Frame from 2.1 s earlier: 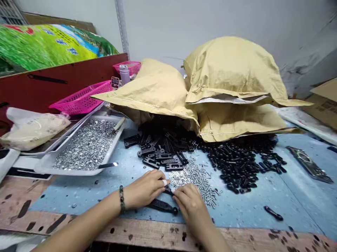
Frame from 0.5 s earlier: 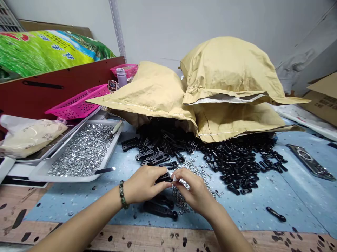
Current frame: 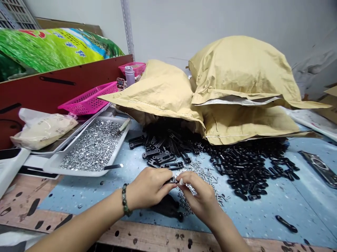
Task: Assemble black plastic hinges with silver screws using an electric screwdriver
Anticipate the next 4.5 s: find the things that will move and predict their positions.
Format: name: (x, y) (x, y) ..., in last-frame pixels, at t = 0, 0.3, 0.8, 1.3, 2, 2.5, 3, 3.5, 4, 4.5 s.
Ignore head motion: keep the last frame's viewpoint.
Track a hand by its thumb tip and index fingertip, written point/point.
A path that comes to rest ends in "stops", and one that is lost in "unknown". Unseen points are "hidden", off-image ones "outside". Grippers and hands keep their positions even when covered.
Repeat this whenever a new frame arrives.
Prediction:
black plastic hinge: (171, 181) (159, 167) (168, 184) (165, 182) (166, 185) (165, 190) stops
black plastic hinge: hidden hidden hidden hidden hidden (162, 169) (178, 164) (174, 168) (170, 171) (164, 167)
small black plastic link: (177, 181) (168, 164) (174, 186) (171, 185) (172, 189) (173, 195) stops
small black plastic link: hidden hidden hidden hidden hidden hidden (211, 157) (185, 169) (177, 172) (173, 167)
left hand: (176, 184)/(168, 188) (162, 169)/(161, 168) (169, 183)/(175, 182) (165, 179)/(169, 181) (164, 182)/(169, 182) (172, 173)/(174, 172) (183, 167)/(180, 166) (181, 171)/(171, 173) (174, 174)/(166, 178) (166, 169)/(167, 169)
right hand: (183, 184)/(180, 186) (176, 185)/(176, 187) (179, 190)/(173, 187) (176, 185)/(171, 185) (174, 189)/(171, 190) (184, 170)/(181, 164) (208, 158)/(207, 158) (190, 172)/(183, 172) (180, 173)/(178, 171) (176, 177)/(177, 180)

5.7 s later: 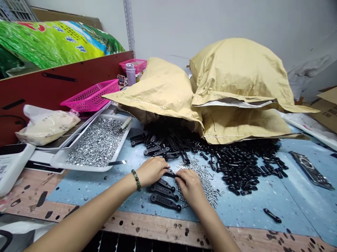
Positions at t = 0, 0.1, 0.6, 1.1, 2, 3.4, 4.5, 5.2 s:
black plastic hinge: (168, 173) (168, 173) (169, 173) (166, 178) (161, 183) stops
black plastic hinge: hidden hidden hidden hidden (176, 159) (171, 167) (165, 174) (160, 177)
small black plastic link: (174, 176) (174, 175) (175, 177) (173, 185) (169, 185) stops
small black plastic link: hidden hidden hidden hidden (189, 159) (181, 168) (170, 176) (168, 179)
left hand: (168, 169)/(169, 170) (168, 169)/(169, 170) (167, 169)/(170, 170) (165, 172)/(167, 175) (180, 164)/(182, 161) (172, 169)/(167, 171) (165, 172)/(167, 173) (158, 174)/(162, 175)
right hand: (178, 177)/(175, 175) (178, 176)/(175, 175) (178, 178)/(175, 177) (180, 169)/(182, 163) (190, 160)/(189, 156) (178, 168)/(177, 164) (174, 176)/(171, 176) (184, 173)/(180, 170)

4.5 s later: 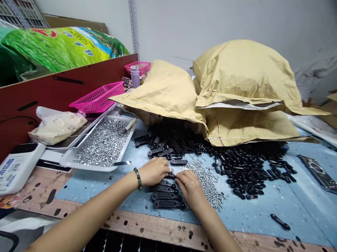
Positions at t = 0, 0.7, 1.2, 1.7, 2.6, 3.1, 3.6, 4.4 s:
black plastic hinge: (169, 176) (164, 178) (167, 180) (167, 180) (167, 180) (167, 180) (158, 178) (166, 180)
left hand: (169, 173)/(171, 175) (162, 176)/(165, 176) (200, 167)/(200, 172) (185, 163)/(188, 163) (167, 175)/(171, 173) (188, 171)/(190, 175) (158, 184)/(159, 188) (171, 186)/(170, 193)
right hand: (178, 177)/(174, 177) (188, 175)/(184, 172) (204, 173)/(202, 175) (199, 168)/(197, 167) (190, 174)/(187, 176) (204, 183)/(203, 181) (168, 183)/(165, 187) (205, 162)/(200, 159)

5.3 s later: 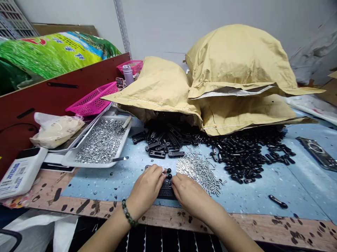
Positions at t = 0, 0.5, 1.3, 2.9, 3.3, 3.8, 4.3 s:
green electric screwdriver: hidden hidden hidden outside (273, 193) (197, 156) hidden
left hand: (164, 174)/(166, 177) (160, 179)/(160, 163) (166, 195)/(157, 165) (165, 190)/(157, 163) (169, 195)/(161, 165) stops
right hand: (176, 183)/(174, 189) (176, 179)/(179, 186) (187, 171)/(184, 174) outside (216, 178)/(228, 165) (166, 156)/(170, 148) unknown

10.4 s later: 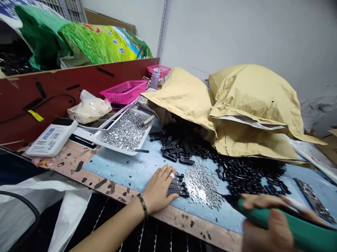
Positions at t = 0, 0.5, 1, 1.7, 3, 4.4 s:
black plastic hinge: (178, 193) (178, 193) (178, 193) (173, 195) outside outside
left hand: (180, 196)/(177, 171) (174, 200)/(172, 172) (155, 210)/(163, 199) (164, 209)/(175, 197) outside (212, 240)/outside

